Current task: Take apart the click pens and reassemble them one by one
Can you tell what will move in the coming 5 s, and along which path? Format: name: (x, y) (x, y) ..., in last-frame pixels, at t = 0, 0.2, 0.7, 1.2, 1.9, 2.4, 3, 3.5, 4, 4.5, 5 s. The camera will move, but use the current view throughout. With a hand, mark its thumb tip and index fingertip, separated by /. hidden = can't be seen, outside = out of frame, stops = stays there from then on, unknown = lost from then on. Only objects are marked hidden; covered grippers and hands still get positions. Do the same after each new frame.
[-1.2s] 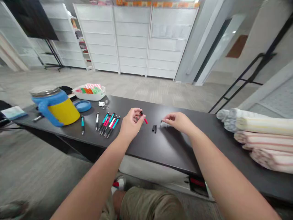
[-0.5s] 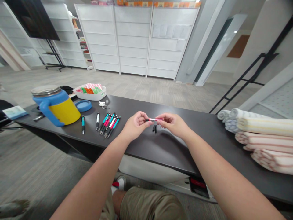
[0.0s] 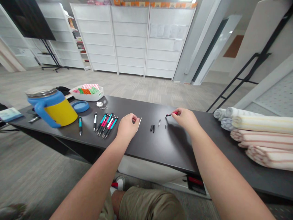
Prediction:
red pen barrel: (174, 113) (174, 118) (174, 119) (172, 112) (150, 121) (134, 110) (149, 118) (151, 122) (136, 114) (140, 121) (145, 122)
thin white ink refill: (139, 123) (139, 125) (140, 122) (140, 124) (140, 124) (140, 124) (140, 124) (140, 124) (140, 124) (147, 123) (154, 120)
small white clicker piece: (159, 125) (159, 125) (159, 125) (159, 125) (159, 125) (159, 124) (157, 118) (156, 121) hidden hidden hidden
left hand: (138, 119)/(137, 122) (136, 119)/(135, 123) (139, 120)/(137, 126) (138, 118)/(136, 123) (149, 123)/(149, 122) (136, 113)/(136, 116) (146, 121)/(147, 120) (149, 124)/(150, 123) (138, 117)/(136, 118) (140, 123)/(139, 124) (151, 122)/(149, 125)
right hand: (173, 115)/(174, 115) (176, 120)/(177, 121) (175, 122)/(176, 124) (171, 114)/(173, 115) (154, 120)/(152, 118) (159, 126)/(160, 125) (157, 119)/(157, 120) (155, 123)/(157, 122) (157, 118)/(159, 120) (157, 118)/(160, 122) (153, 124)/(152, 120)

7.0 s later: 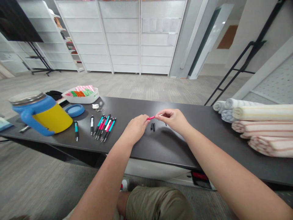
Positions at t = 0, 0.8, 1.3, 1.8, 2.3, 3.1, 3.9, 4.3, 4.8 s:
thin white ink refill: (157, 116) (151, 110) (154, 113) (155, 114) (155, 114) (156, 114) (154, 112) stops
small pen spring: (166, 125) (166, 125) (162, 111) (159, 111) (160, 111) (158, 113) (155, 111) stops
right hand: (155, 117)/(156, 118) (166, 127)/(166, 125) (164, 112)/(165, 108) (161, 114)/(164, 107) (161, 112)/(165, 106) (159, 115)/(160, 109) (155, 133)/(153, 119) (155, 132)/(154, 123) (155, 132)/(154, 131)

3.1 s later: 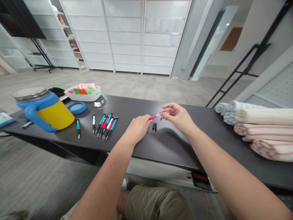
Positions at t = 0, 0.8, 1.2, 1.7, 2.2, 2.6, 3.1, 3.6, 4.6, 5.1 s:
black pen front tube: (156, 127) (156, 127) (156, 127) (156, 127) (157, 127) (157, 126) (159, 124) (165, 109) (165, 109) (163, 111)
right hand: (161, 115)/(163, 109) (156, 133)/(156, 118) (157, 132)/(156, 123) (157, 132)/(156, 131) (155, 128)/(155, 130) (155, 127)/(156, 130) (156, 124)/(157, 126) (170, 104)/(168, 107) (170, 104)/(167, 106) (168, 105)/(165, 108)

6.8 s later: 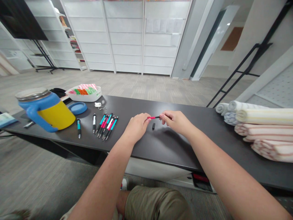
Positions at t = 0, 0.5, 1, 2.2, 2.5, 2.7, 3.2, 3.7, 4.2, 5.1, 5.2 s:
black pen front tube: (158, 117) (158, 118) (159, 118) (157, 119) (157, 120) (157, 120) (157, 121) (157, 120) (154, 116) (151, 117) (151, 117)
black rubber grip sleeve: (153, 126) (153, 126) (153, 126) (153, 126) (153, 126) (153, 126) (153, 126) (153, 126) (154, 126) (158, 115) (158, 115)
right hand: (160, 117)/(161, 122) (159, 119)/(159, 121) (158, 121)/(158, 118) (158, 121)/(158, 122) (158, 121)/(157, 124) (158, 121)/(157, 123) (157, 122)/(157, 125) (156, 123)/(157, 123) (154, 129)/(154, 124) (161, 117)/(158, 115) (160, 116)/(158, 115)

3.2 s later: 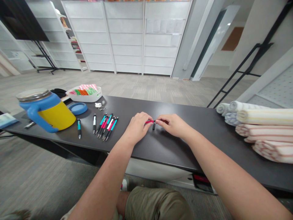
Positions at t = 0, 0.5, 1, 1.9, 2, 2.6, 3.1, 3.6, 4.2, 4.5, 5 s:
black pen front tube: (157, 121) (157, 120) (154, 117) (152, 117) stops
black rubber grip sleeve: (154, 126) (154, 126) (154, 126) (159, 115) (159, 115) (157, 116) (157, 117) (158, 115) (158, 116) (158, 117) (157, 119)
right hand: (157, 122)/(157, 125) (156, 124)/(157, 124) (154, 130)/(154, 125) (161, 118)/(159, 115) (161, 117)/(158, 115) (161, 115)/(158, 114) (159, 115)/(157, 115) (162, 113)/(160, 111) (162, 115)/(167, 109) (161, 116)/(166, 110) (161, 118)/(166, 111)

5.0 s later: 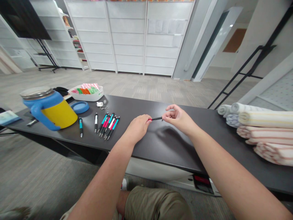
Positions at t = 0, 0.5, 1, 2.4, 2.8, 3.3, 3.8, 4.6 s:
right hand: (163, 118)/(168, 111) (162, 119)/(167, 113) (160, 121)/(166, 116) (157, 126)/(163, 119) (160, 123)/(164, 118) (165, 116)/(165, 113) (161, 120)/(161, 120) (158, 122)/(158, 122)

